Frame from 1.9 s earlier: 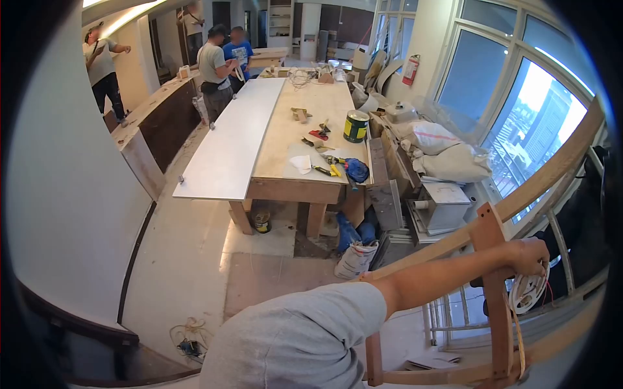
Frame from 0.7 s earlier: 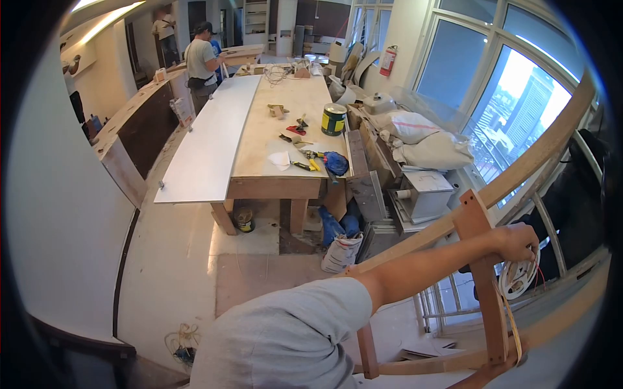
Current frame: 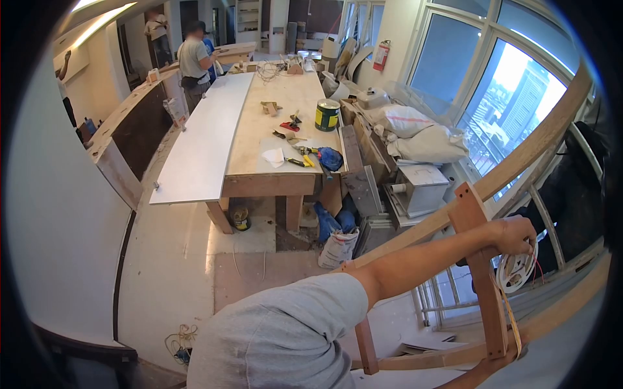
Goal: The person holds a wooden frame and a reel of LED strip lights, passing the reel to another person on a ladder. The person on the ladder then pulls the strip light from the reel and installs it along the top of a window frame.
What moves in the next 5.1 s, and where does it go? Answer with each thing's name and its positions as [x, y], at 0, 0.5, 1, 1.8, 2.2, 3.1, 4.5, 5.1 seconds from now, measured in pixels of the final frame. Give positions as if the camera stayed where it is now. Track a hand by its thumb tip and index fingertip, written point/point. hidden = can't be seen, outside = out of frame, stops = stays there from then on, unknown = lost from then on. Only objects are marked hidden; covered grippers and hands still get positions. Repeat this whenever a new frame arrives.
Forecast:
right hand: [524, 342]/[522, 332] [523, 343]/[522, 331] [525, 342]/[522, 330] [525, 340]/[521, 330] [510, 339]/[509, 333] [523, 335]/[523, 323] stops

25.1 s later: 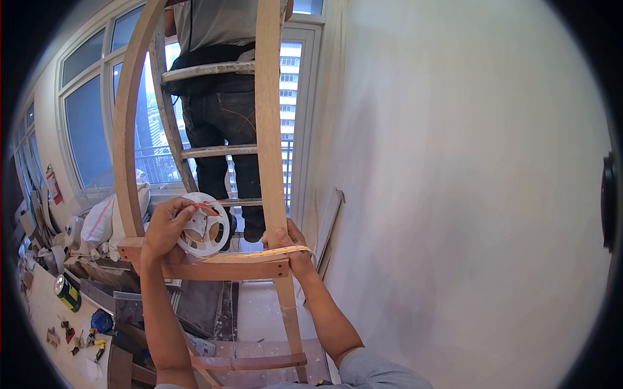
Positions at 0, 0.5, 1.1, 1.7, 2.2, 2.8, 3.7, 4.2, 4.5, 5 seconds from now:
right hand: [279, 229]/[272, 228] [278, 230]/[272, 227] [279, 229]/[271, 227] [277, 231]/[271, 225] [279, 229]/[271, 227] [279, 230]/[270, 224] [279, 229]/[271, 227] [279, 230]/[271, 226] [293, 227]/[286, 226] [286, 231]/[279, 231]

